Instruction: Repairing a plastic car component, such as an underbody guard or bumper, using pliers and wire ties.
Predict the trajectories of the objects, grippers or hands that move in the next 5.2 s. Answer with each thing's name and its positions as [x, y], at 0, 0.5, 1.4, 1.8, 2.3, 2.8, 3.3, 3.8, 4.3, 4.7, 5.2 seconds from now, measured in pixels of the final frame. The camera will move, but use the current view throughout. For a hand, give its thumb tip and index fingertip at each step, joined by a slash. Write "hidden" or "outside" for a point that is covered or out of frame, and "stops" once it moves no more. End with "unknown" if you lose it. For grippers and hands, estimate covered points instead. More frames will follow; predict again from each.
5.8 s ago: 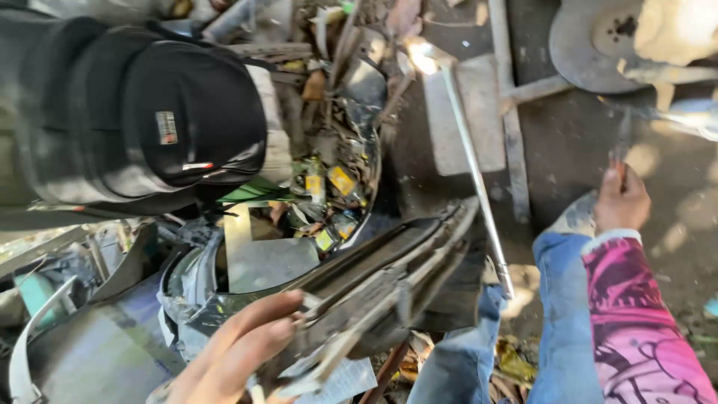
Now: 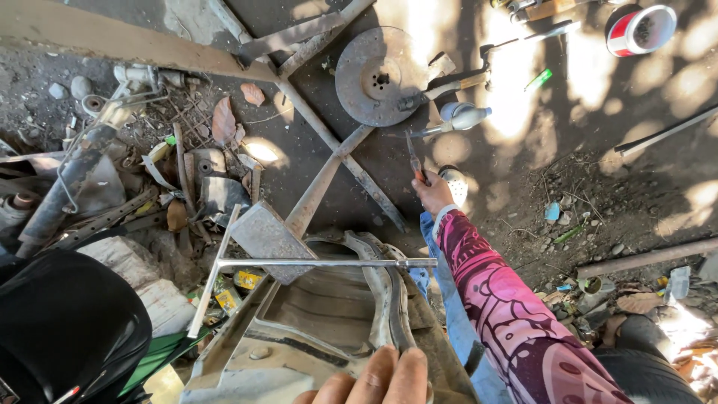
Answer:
dirty black plastic car guard panel: hidden [332, 324] [349, 308] [353, 304] stops

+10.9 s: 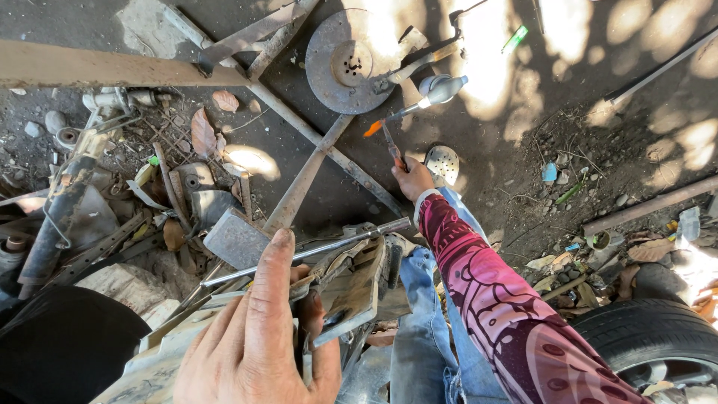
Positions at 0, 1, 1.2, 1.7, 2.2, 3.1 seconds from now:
long-nose pliers with orange handles: [395, 150] [396, 151] [396, 151] [399, 148] [424, 182] [303, 369]
dirty black plastic car guard panel: [316, 305] [314, 305] [312, 306] [308, 317] [266, 385] outside
left hand: [307, 325]/[272, 231] [310, 332]/[268, 231] [313, 338]/[269, 234] [306, 329]/[264, 239] [284, 338]/[245, 296] outside
right hand: [394, 168]/[398, 163] [394, 168]/[399, 164] [395, 168]/[400, 163] [397, 166]/[402, 164] [429, 204]/[433, 188] outside

